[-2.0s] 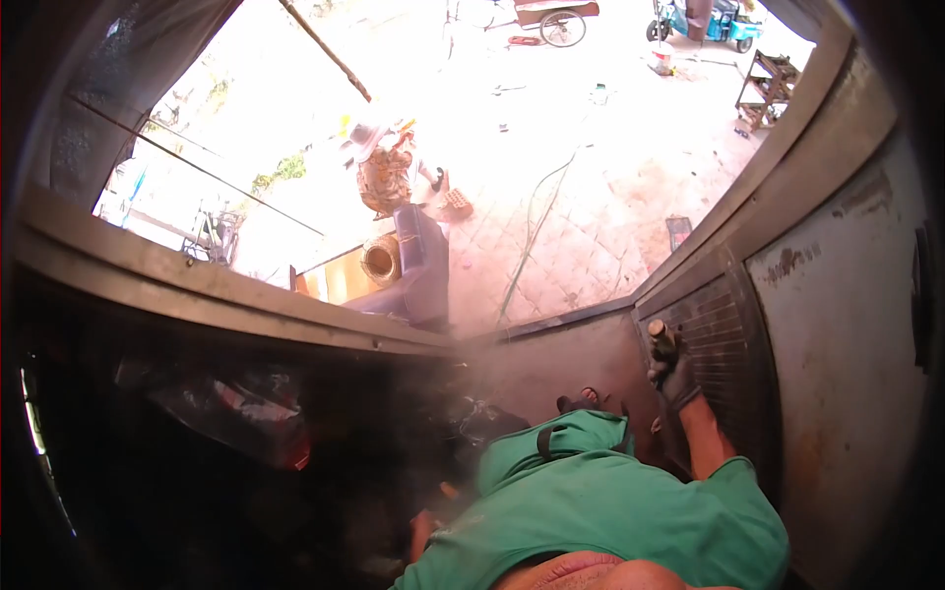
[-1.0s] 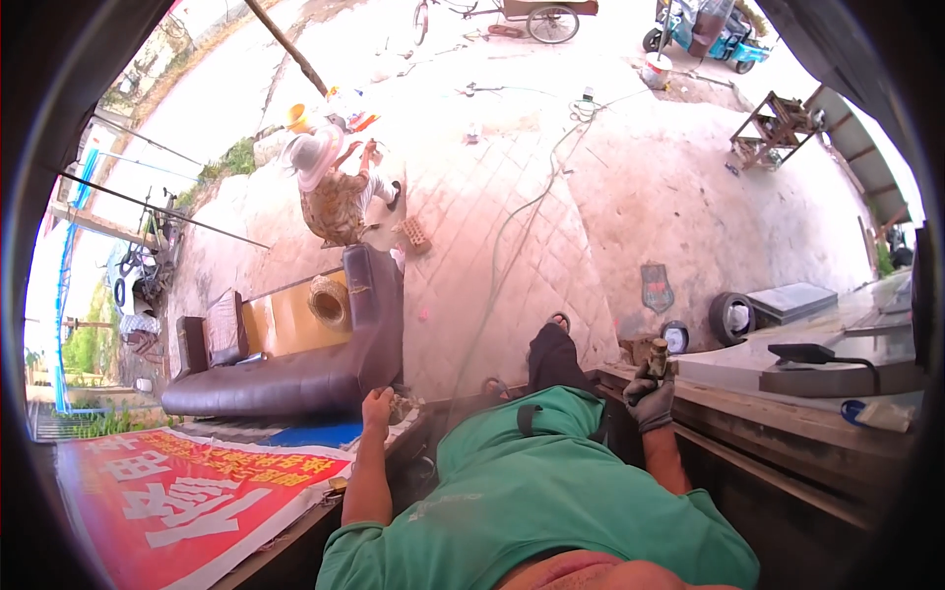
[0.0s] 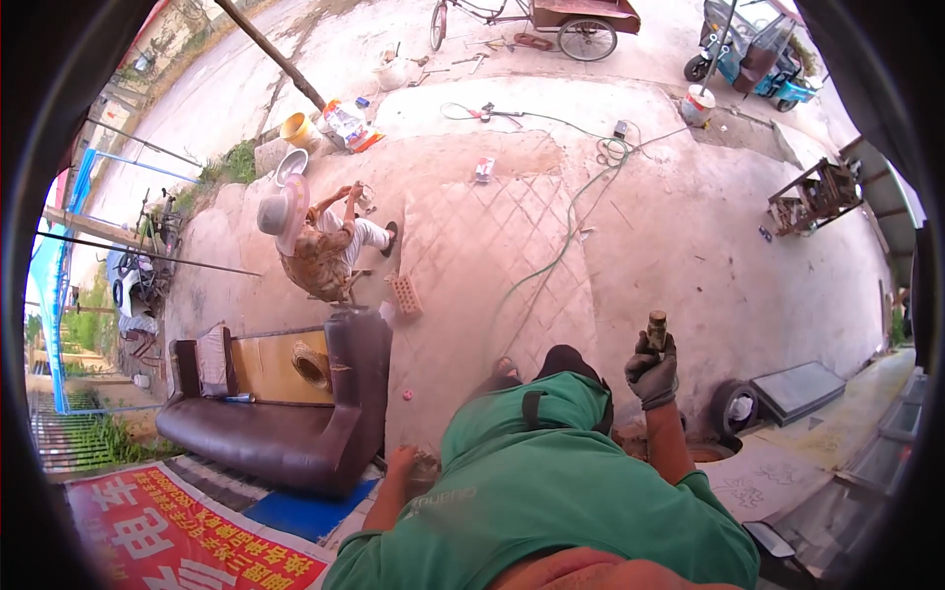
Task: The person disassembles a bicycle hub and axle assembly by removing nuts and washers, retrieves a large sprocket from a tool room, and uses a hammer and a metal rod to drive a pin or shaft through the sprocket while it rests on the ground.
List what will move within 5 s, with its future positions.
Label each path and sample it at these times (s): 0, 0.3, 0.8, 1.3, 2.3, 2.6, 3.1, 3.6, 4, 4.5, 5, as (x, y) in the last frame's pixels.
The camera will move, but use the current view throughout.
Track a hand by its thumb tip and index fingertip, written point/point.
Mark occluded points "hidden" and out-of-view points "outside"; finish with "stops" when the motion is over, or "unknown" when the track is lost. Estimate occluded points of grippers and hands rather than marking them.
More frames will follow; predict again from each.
black axle shaft: (656, 344) (670, 305) (627, 148) (555, 86) (567, 25) (563, 17) (556, 12) (536, 5) (520, 18) (512, 47) (496, 60)
small dirty cream-colored bottle: (657, 327) (671, 294) (606, 147) (536, 91) (558, 29) (552, 21) (547, 15) (529, 6) (514, 21) (507, 51) (491, 61)
crumpled dirty rag: (425, 465) (426, 389) (470, 355) (444, 299) (516, 183) (512, 134) (542, 137) (539, 104) (516, 102) (495, 92) (492, 83)
left hand: (411, 445)/(417, 446) (424, 363)/(427, 365) (468, 311)/(471, 316) (450, 253)/(450, 257) (518, 134)/(517, 141) (512, 91)/(512, 96) (532, 95)/(532, 101) (527, 66)/(528, 71) (503, 69)/(504, 73) (488, 67)/(487, 70) (489, 60)/(486, 64)
right hand: (671, 337)/(650, 335) (689, 297)/(669, 297) (624, 141)/(612, 152) (553, 84)/(547, 92) (564, 26)/(559, 27) (559, 16)/(555, 20) (554, 9)/(552, 15) (534, 1)/(530, 6) (519, 15)/(517, 20) (509, 46)/(509, 50) (493, 58)/(492, 62)

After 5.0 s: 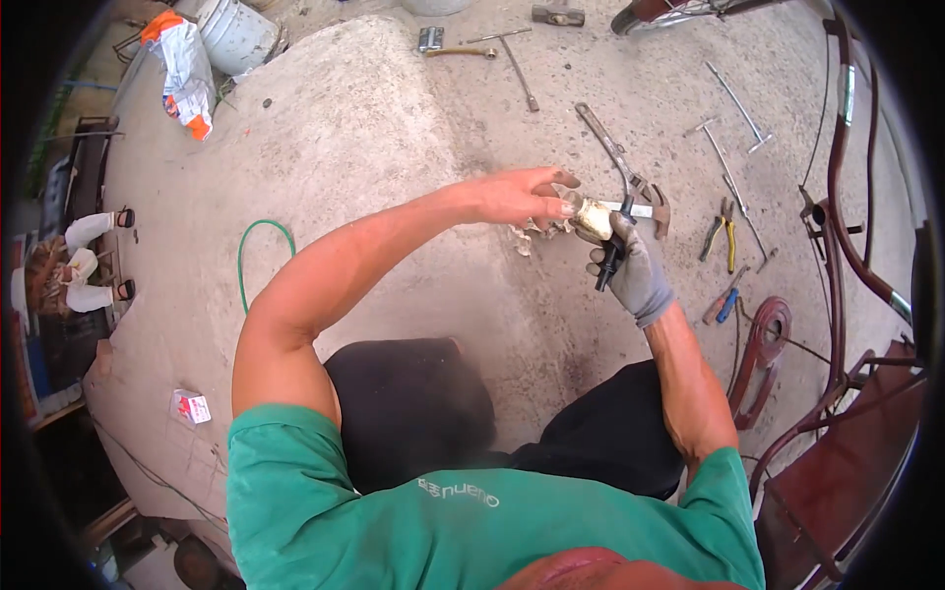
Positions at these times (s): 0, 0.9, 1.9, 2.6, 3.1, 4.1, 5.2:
black axle shaft: (614, 243) (560, 280) (527, 302) (531, 306) (546, 306) (547, 309) (550, 319)
small dirty cream-colored bottle: (589, 215) (369, 267) stops
black bearing cone ring: hidden hidden (518, 298) (523, 306) (534, 306) (540, 303) (535, 317)
left hand: (564, 216)/(565, 194) (380, 271)/(359, 263) (502, 305)/(508, 288) (501, 310)/(507, 292) (513, 310)/(522, 293) (527, 310)/(530, 292) (520, 317)/(527, 305)
right hand: (619, 218)/(595, 218) (549, 269)/(534, 272) (535, 322)/(546, 316) (537, 330)/(534, 329) (541, 325)/(535, 324) (551, 315)/(544, 317) (544, 339)/(543, 331)

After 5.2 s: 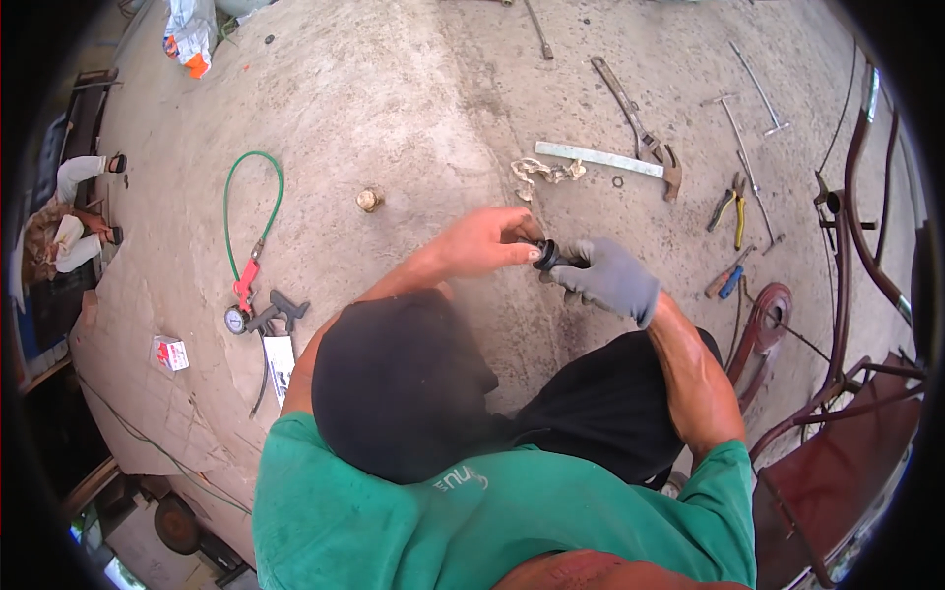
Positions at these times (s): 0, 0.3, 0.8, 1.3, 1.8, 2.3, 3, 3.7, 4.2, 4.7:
right hand: (553, 278)/(552, 272) (555, 269)/(551, 272) (556, 273)/(555, 273) (556, 269)/(554, 271) (562, 266)/(558, 267) (564, 270)/(566, 262) (567, 253)/(564, 256) (576, 252)/(561, 266) (573, 257)/(559, 266) (567, 263)/(562, 255)

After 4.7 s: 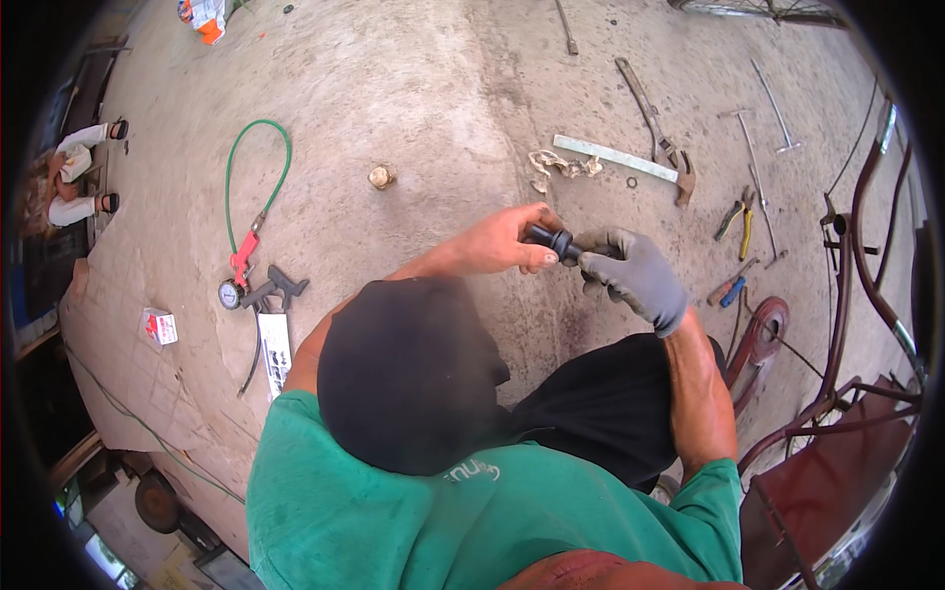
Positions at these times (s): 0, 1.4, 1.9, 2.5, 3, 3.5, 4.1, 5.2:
black axle shaft: (580, 255) (580, 242) (576, 240) (569, 237) (591, 238) stops
black bearing cone ring: (563, 245) (562, 233) (560, 230) (558, 233) (576, 229) (574, 227) (575, 226) (569, 231)
left hand: (553, 256)/(560, 237) (545, 242)/(550, 217) (545, 241)/(553, 210) (538, 236)/(541, 219) (375, 150)/(375, 140) (362, 160)/(364, 137) (431, 133)/(433, 107) (568, 211)/(575, 209)
right hand: (586, 259)/(579, 250) (591, 246)/(576, 234) (588, 246)/(574, 237) (588, 244)/(576, 239) (601, 239)/(588, 236) (602, 240)/(590, 237) (602, 241)/(589, 232) (596, 247)/(587, 239)

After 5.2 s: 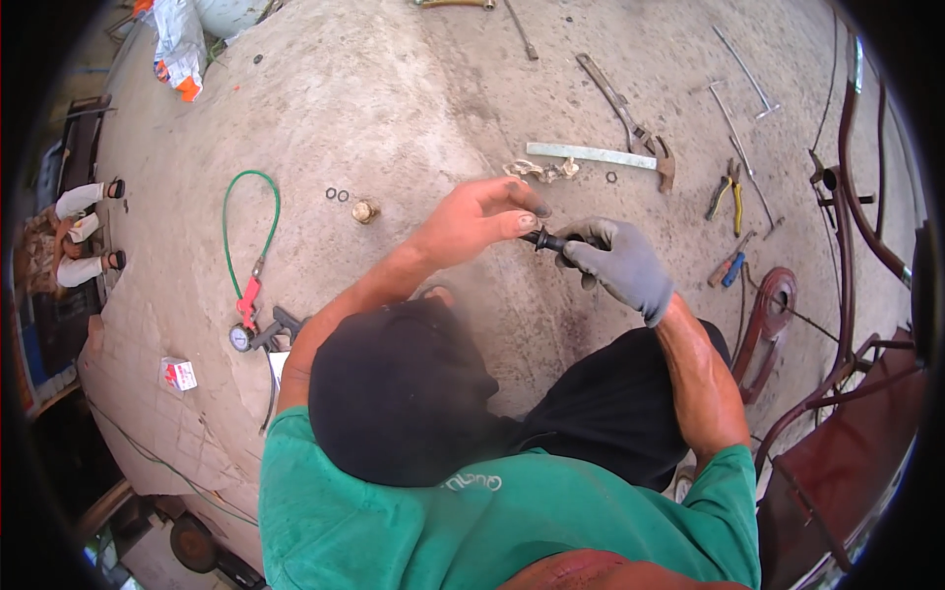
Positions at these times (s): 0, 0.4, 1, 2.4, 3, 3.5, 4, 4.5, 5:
left hand: (532, 219)/(541, 216) (526, 220)/(536, 217) (539, 231)/(538, 243) (533, 250)/(542, 237) (533, 220)/(537, 213) (539, 244)/(541, 227) (529, 245)/(535, 229) (515, 217)/(529, 211) (520, 204)/(531, 206)

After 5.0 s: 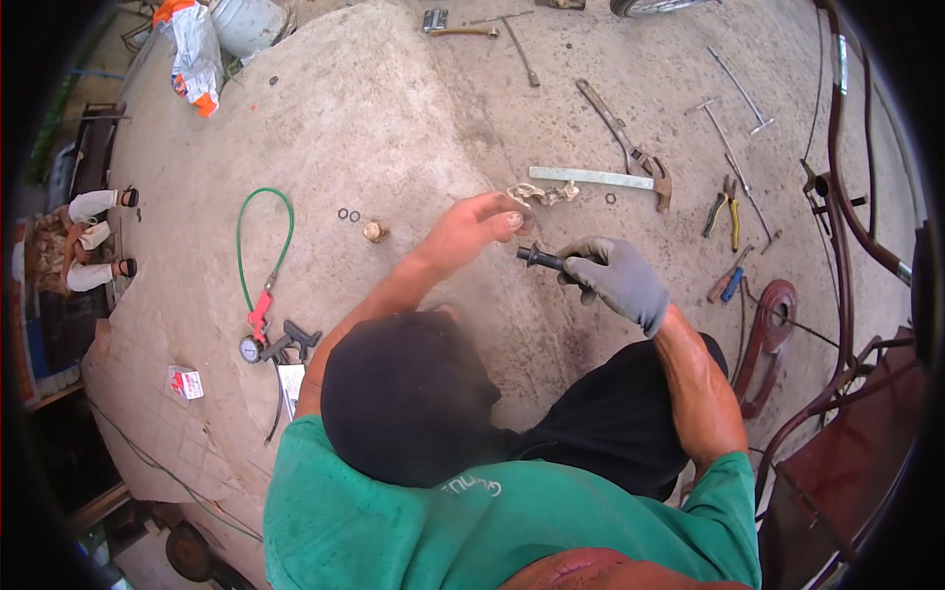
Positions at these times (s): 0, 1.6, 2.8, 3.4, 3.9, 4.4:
black axle shaft: (558, 264) (555, 253) (559, 258) (581, 271) (559, 264) (585, 230)
black bearing cone ring: (532, 255) (510, 238) (336, 218) stops
black bearing cup: hidden hidden (574, 264) (557, 266) (531, 268) (321, 235)
left hand: (519, 223)/(530, 225) (508, 254)/(514, 221) (471, 230)/(473, 189) (548, 277)/(561, 252) (541, 290)/(543, 257) (334, 245)/(327, 235)
right hand: (571, 263)/(560, 262) (575, 254)/(561, 256) (577, 233)/(559, 260) (590, 244)/(558, 255) (587, 247)/(572, 263) (621, 222)/(605, 227)

